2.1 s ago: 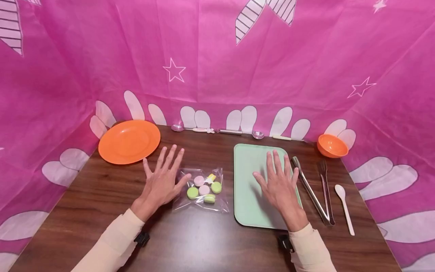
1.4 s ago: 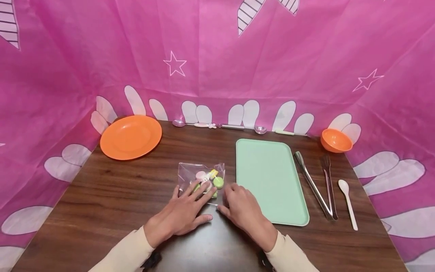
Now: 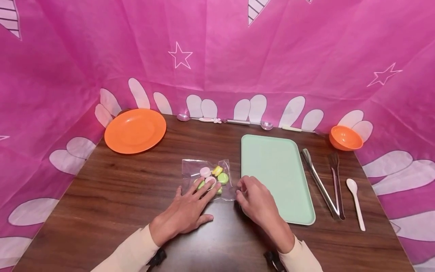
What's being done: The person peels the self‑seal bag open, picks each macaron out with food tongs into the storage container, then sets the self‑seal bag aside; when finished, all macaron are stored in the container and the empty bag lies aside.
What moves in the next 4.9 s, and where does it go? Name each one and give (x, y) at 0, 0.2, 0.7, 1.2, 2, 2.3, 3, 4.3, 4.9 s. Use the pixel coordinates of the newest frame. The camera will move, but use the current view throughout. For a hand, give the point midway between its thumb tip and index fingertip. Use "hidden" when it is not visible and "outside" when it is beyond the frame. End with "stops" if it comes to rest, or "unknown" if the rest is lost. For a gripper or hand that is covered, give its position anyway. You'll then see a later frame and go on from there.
metal food tongs: (328, 184) (328, 184) (328, 184) (328, 184) (328, 184) (328, 184) (328, 184) (330, 175) (309, 172)
left hand: (221, 202) (221, 202) (220, 203) (221, 203) (219, 198) (207, 177) (202, 172) stops
right hand: (243, 194) (236, 191) (247, 189) (235, 181) (251, 174) (262, 180) (319, 179) (346, 185) (322, 185)

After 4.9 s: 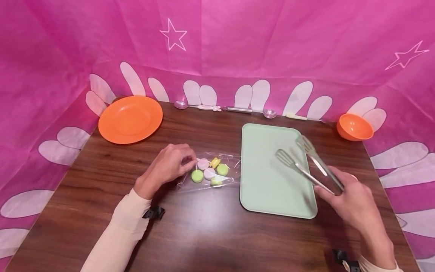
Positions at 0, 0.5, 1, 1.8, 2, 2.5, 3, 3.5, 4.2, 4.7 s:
metal food tongs: (315, 170) (263, 179) (248, 176) (287, 147) (281, 141) (278, 142) (273, 165) (249, 179) (234, 179) (240, 181)
green macaron: (222, 169) (222, 169) (222, 169) (264, 132) (262, 127) (258, 131) stops
right hand: (327, 180) (280, 187) (265, 185) (303, 159) (298, 150) (293, 150) (292, 173) (266, 184) (251, 182) (259, 184)

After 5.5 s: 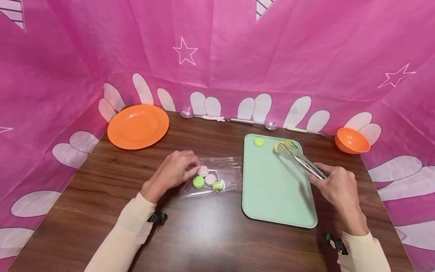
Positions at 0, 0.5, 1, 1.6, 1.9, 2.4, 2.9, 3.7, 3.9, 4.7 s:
metal food tongs: (302, 160) (296, 158) (270, 181) (245, 190) (243, 191) (262, 187) (304, 164) (282, 184) (263, 193) (241, 190)
green macaron: (218, 186) (218, 186) (218, 186) (218, 186) (213, 189) (232, 179) (285, 150) (291, 149) stops
right hand: (318, 172) (311, 169) (286, 189) (261, 196) (259, 197) (279, 195) (320, 179) (300, 193) (278, 200) (259, 198)

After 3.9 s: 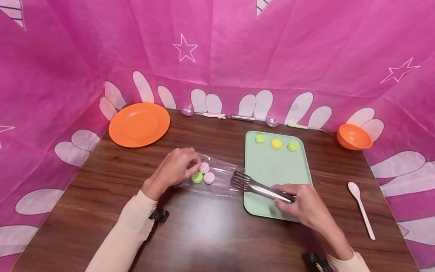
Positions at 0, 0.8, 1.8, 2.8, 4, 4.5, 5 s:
metal food tongs: (264, 190) (242, 188) (286, 166) (227, 177) (303, 171) (255, 187) (220, 180)
pink macaron: (209, 178) (215, 179) (259, 153) stops
pink macaron: (204, 168) (204, 168) (204, 168) (204, 168) (278, 157) stops
right hand: (279, 197) (260, 195) (301, 177) (245, 181) (319, 183) (272, 194) (237, 185)

